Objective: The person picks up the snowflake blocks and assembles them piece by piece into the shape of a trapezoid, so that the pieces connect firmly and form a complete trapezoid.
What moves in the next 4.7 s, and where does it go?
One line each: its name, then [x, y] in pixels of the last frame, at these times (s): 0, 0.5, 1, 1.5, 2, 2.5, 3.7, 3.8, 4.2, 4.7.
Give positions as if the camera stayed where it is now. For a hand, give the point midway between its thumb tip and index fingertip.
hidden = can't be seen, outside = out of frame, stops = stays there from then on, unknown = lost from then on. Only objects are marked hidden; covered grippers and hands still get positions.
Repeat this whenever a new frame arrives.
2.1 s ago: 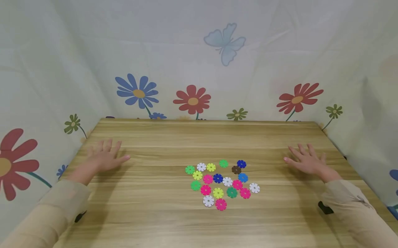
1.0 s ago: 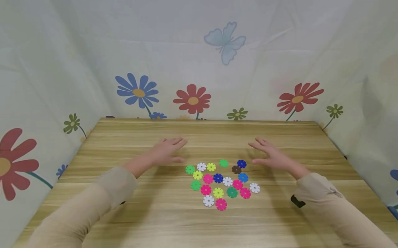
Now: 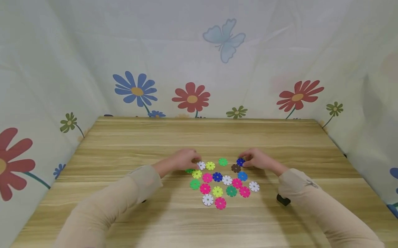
white snowflake block: [201, 165] [202, 166] [201, 164] [206, 156] [212, 156] [213, 159] stops
dark blue snowflake block: [241, 162] [242, 162] [243, 161] [237, 154] [227, 156] [222, 159] [218, 162] stops
left hand: [197, 165] [197, 165] [196, 162] [202, 155] [207, 155] [209, 158] [208, 159] stops
right hand: [235, 160] [236, 160] [239, 159] [232, 151] [222, 152] [219, 155] [214, 159] stops

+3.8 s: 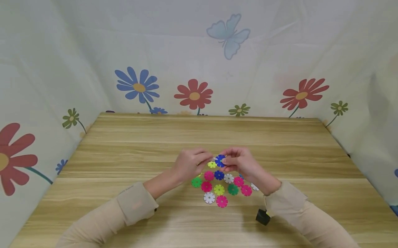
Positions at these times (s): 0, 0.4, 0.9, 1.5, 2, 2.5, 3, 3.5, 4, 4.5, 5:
white snowflake block: [214, 158] [214, 160] [215, 160] [214, 161] [209, 160] [207, 158] [206, 158] [207, 159] [207, 160] [207, 161] [208, 164]
light blue snowflake block: [244, 175] [244, 175] [244, 175] [244, 175] [244, 175] [244, 174] [244, 173] [238, 163] [229, 162] stops
left hand: [210, 158] [210, 160] [211, 161] [217, 164] [213, 162] [212, 160] [212, 160] [211, 162] [212, 163] stops
right hand: [216, 157] [216, 158] [216, 158] [219, 158] [236, 164] [239, 172] [240, 172] [235, 161] [226, 160] [223, 160] [222, 161]

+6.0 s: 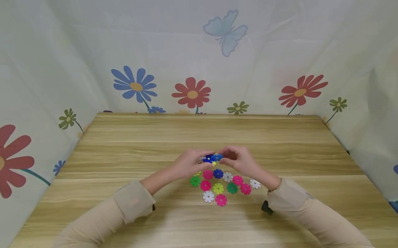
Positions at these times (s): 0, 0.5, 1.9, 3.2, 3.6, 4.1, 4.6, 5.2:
dark blue snowflake block: [208, 158] [204, 158] [203, 158] [207, 161] [207, 162] [205, 162] [203, 160] [196, 157]
light blue snowflake block: [217, 157] [212, 158] [211, 158] [215, 160] [215, 160] [215, 159] [212, 157] [204, 155]
brown snowflake block: [237, 165] [237, 165] [239, 163] [224, 158] [222, 159] [221, 158] [219, 157] [212, 154]
right hand: [216, 157] [227, 156] [234, 161] [220, 156] [219, 156] [217, 155] [218, 155] [231, 171]

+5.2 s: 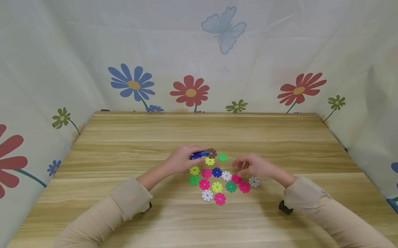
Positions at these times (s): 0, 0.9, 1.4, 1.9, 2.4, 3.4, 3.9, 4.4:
dark blue snowflake block: [195, 156] [195, 155] [195, 154] [196, 154] [197, 155] [195, 155] [196, 161] [194, 165]
light blue snowflake block: [203, 154] [203, 153] [204, 153] [205, 153] [205, 153] [204, 155] [205, 159] [202, 162]
pink snowflake block: [236, 179] [236, 177] [236, 168] [230, 153] [225, 152] [220, 154] [218, 150] [215, 151]
right hand: [230, 170] [230, 176] [231, 166] [226, 151] [220, 150] [216, 153] [215, 147] [212, 148]

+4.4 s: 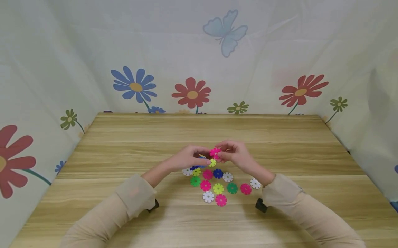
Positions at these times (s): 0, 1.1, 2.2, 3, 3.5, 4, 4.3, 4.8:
white snowflake block: [187, 172] [180, 168] [179, 170] [183, 172] [184, 172] [182, 174] [182, 176] [185, 179]
light blue snowflake block: [203, 163] [195, 162] [194, 164] [197, 165] [199, 165] [198, 167] stops
brown snowflake block: [207, 156] [199, 152] [200, 154] [204, 156] [205, 158] [204, 159] hidden hidden
pink snowflake block: [216, 154] [207, 149] [207, 152] [211, 153] [211, 152] [211, 155] stops
white snowflake block: [228, 177] [228, 177] [228, 164] [222, 154] [220, 153] [219, 155] [217, 158] [218, 155]
left hand: [209, 157] [201, 148] [201, 152] [204, 152] [204, 151] [205, 153] stops
right hand: [213, 150] [219, 174] [224, 163] [219, 152] [217, 153] [217, 156] [216, 159] [215, 155]

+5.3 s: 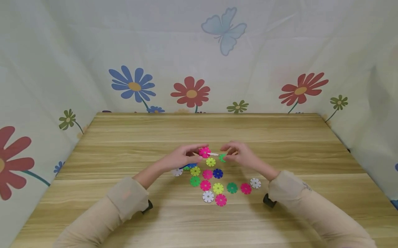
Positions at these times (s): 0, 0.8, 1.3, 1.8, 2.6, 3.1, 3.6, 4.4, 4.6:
white snowflake block: [177, 172] [176, 170] [175, 170] hidden hidden hidden [178, 177] [191, 190] [189, 190]
dark blue snowflake block: [185, 167] hidden hidden hidden hidden hidden hidden [193, 182] [192, 183]
light blue snowflake block: [192, 165] [188, 167] [188, 162] [189, 157] [191, 158] [191, 159] [186, 160] [195, 176] [194, 176]
green snowflake block: [223, 158] [222, 158] [224, 159] [227, 155] [223, 158] [223, 160] [217, 156] [213, 154] [213, 154]
right hand: [218, 154] [217, 157] [219, 158] [223, 153] [219, 156] [218, 158] [214, 155] [209, 150] [209, 150]

